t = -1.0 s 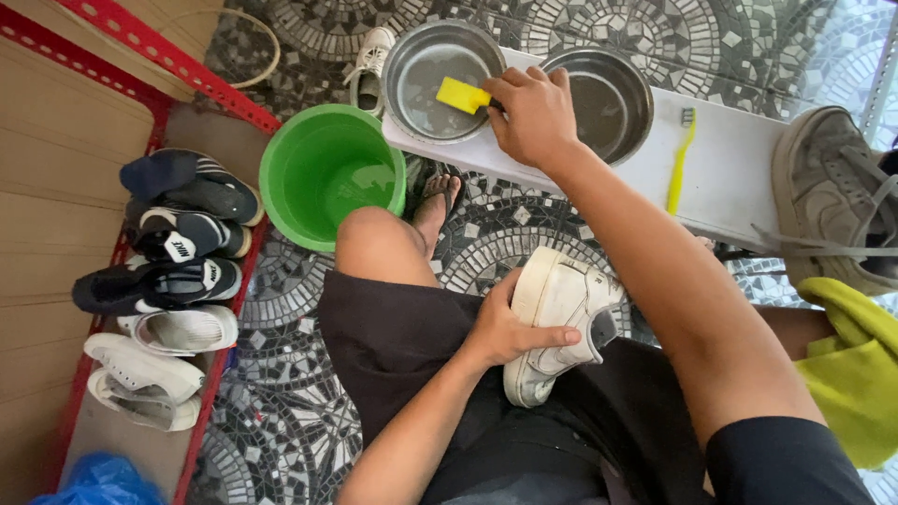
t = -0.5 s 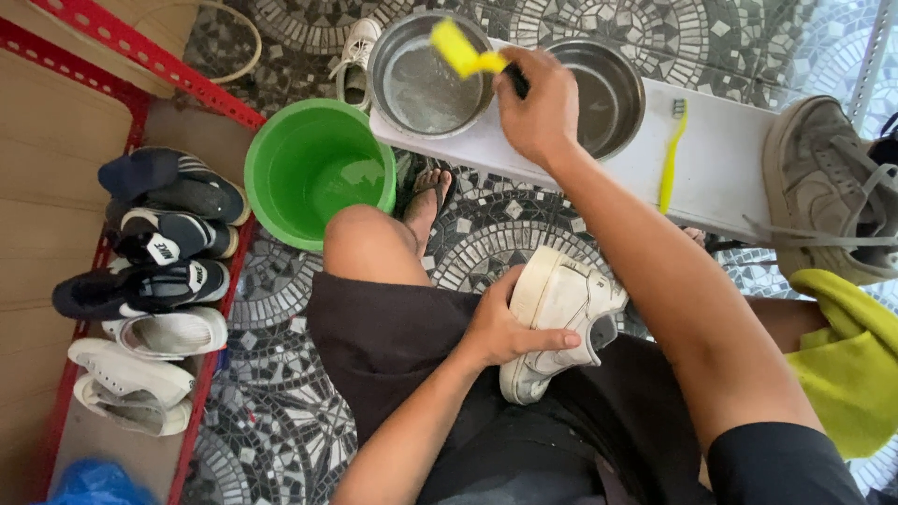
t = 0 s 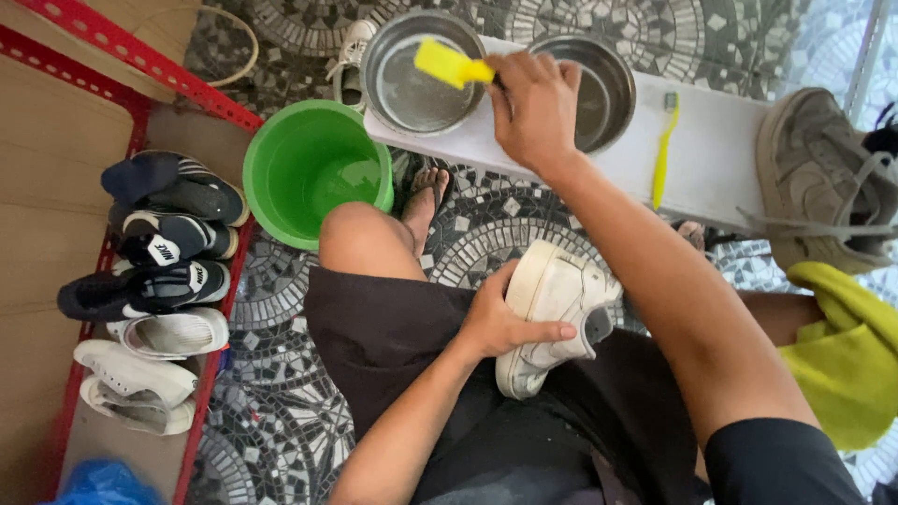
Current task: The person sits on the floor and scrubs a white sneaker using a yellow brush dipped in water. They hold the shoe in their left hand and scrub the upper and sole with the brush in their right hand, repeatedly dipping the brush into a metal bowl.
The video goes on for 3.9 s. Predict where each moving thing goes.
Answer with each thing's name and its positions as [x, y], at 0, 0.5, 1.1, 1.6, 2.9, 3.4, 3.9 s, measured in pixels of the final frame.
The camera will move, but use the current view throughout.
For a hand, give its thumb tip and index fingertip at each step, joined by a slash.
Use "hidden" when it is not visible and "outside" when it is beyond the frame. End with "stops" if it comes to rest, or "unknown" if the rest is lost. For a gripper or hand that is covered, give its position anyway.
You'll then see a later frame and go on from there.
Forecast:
yellow scrub brush: [466, 67] [594, 182] [594, 249] [622, 221] [606, 242] [622, 217] [585, 273]
left hand: [568, 331]/[544, 272] [600, 314]/[558, 275] [605, 310]/[564, 289] [604, 309]/[561, 289] [602, 312]/[565, 285] stops
right hand: [491, 90]/[485, 63] [589, 186]/[610, 173] [578, 231]/[615, 219] [603, 213]/[639, 209] [593, 225]/[630, 226] [607, 206]/[646, 206] [581, 240]/[612, 237]

